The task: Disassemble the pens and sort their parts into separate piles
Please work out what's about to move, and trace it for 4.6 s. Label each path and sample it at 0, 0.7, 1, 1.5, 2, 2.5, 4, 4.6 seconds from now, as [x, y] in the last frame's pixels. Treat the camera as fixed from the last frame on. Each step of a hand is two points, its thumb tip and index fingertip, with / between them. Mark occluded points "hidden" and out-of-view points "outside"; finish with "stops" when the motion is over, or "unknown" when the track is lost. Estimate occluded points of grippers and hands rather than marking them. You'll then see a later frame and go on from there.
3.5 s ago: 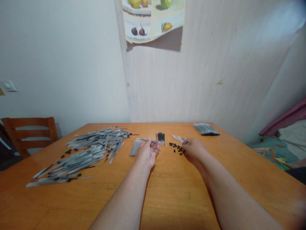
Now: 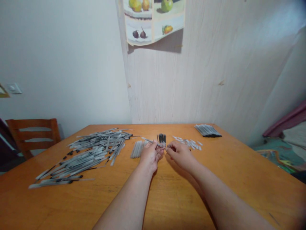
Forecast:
translucent pen barrel: [153, 142] [139, 139] [136, 139] [136, 138] [136, 138] [137, 138] [151, 148] [151, 148]
black ink refill: [162, 146] [160, 143] [172, 140] [170, 139] [165, 140] stops
left hand: [156, 140]/[157, 143] [141, 136]/[141, 139] [136, 136]/[137, 138] [136, 135]/[138, 137] [135, 136]/[138, 137] [138, 136]/[141, 137] [130, 137]/[130, 138] [129, 137]/[130, 138]
right hand: [169, 149]/[169, 153] [175, 147]/[176, 152] [179, 144]/[180, 149] [173, 142]/[175, 146] [166, 142]/[169, 144] [166, 143]/[169, 146] [154, 151]/[157, 155] [152, 152]/[154, 155]

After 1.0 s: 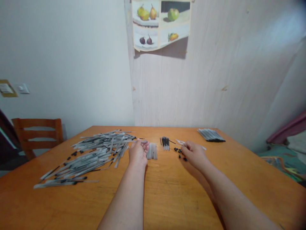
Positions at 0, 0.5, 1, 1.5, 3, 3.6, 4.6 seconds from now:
translucent pen barrel: [140, 141] [140, 141] [140, 140] [141, 141] [155, 151] stops
black ink refill: [176, 144] [173, 142] [168, 143] stops
left hand: [140, 139]/[141, 141] [140, 138]/[142, 139] [139, 138]/[142, 139] [142, 138]/[145, 139] [134, 139]/[134, 140] stops
right hand: [183, 148]/[184, 153] [177, 146]/[179, 149] [169, 146]/[172, 147] [169, 147]/[172, 149] [158, 154]/[160, 158] [156, 155]/[158, 158] [158, 152]/[158, 158]

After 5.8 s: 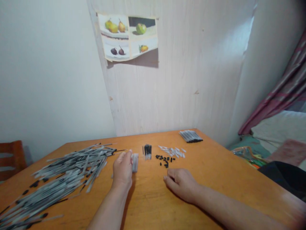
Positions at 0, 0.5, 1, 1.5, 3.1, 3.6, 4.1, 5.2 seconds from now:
left hand: [131, 151]/[130, 161] [133, 154]/[131, 167] [133, 154]/[131, 166] [112, 150]/[111, 161] [104, 151]/[103, 161] [105, 153]/[106, 162] [109, 149]/[112, 156] [105, 147]/[104, 161]
right hand: [167, 177]/[173, 184] [166, 183]/[173, 190] [168, 184]/[175, 191] [167, 177]/[173, 185] [167, 177]/[174, 184] [167, 176]/[174, 184] [167, 176]/[173, 183] [168, 181]/[174, 188]

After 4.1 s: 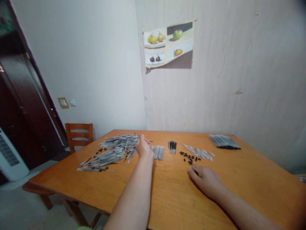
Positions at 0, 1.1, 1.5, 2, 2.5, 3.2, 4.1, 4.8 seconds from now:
left hand: [144, 135]/[145, 141] [141, 133]/[140, 143] [140, 135]/[139, 143] [138, 136]/[137, 144] [138, 137]/[137, 144] [139, 138]/[138, 144] stops
right hand: [189, 170]/[196, 178] [190, 174]/[196, 182] [190, 175]/[195, 183] [179, 173]/[182, 177] [167, 159]/[165, 157] [166, 157]/[166, 160] [166, 155]/[167, 156] [168, 157]/[170, 158]

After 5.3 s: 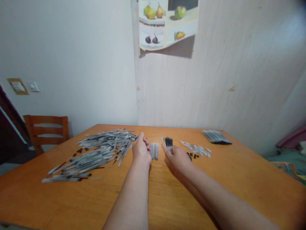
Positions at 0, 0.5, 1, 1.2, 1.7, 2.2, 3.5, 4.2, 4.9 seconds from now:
translucent pen barrel: [165, 145] [167, 141] [177, 143] [178, 142] [178, 145] [172, 147] [151, 143] stops
left hand: [144, 133]/[145, 141] [171, 140]/[168, 140] [176, 144]/[173, 139] [176, 146]/[173, 139] [175, 144]/[174, 142] [181, 148]/[179, 151] [151, 138]/[151, 139] stops
right hand: [169, 152]/[170, 157] [172, 149]/[173, 154] [182, 145]/[184, 146] [184, 144]/[186, 143] [186, 143]/[189, 141] [181, 144]/[183, 142] [174, 145]/[175, 147] [170, 149]/[174, 149] [171, 148]/[173, 149]

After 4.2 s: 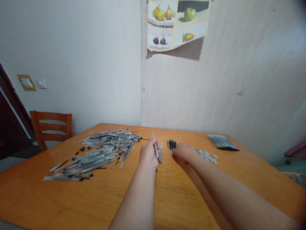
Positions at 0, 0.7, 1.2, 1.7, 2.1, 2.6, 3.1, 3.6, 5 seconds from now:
translucent pen barrel: [155, 145] [156, 146] [156, 146] [156, 146] [156, 146] [156, 146] [169, 147] [174, 148] [182, 158]
black ink refill: [176, 146] [176, 146] [176, 146] [176, 146] [177, 146] [178, 147] [181, 152] [189, 154] [210, 146]
left hand: [156, 140]/[156, 142] [156, 140]/[156, 141] [156, 140]/[156, 142] [156, 140]/[156, 142] [156, 140]/[157, 141] [156, 140]/[157, 142] [171, 142]/[171, 144] [177, 144]/[178, 145] [193, 159]/[190, 162]
right hand: [174, 152]/[178, 152] [175, 151]/[177, 153] [176, 154]/[177, 154] [175, 153]/[178, 153] [177, 154]/[179, 153] [177, 153]/[179, 154] [179, 160]/[182, 166] [188, 156]/[188, 165] [224, 140]/[224, 139]

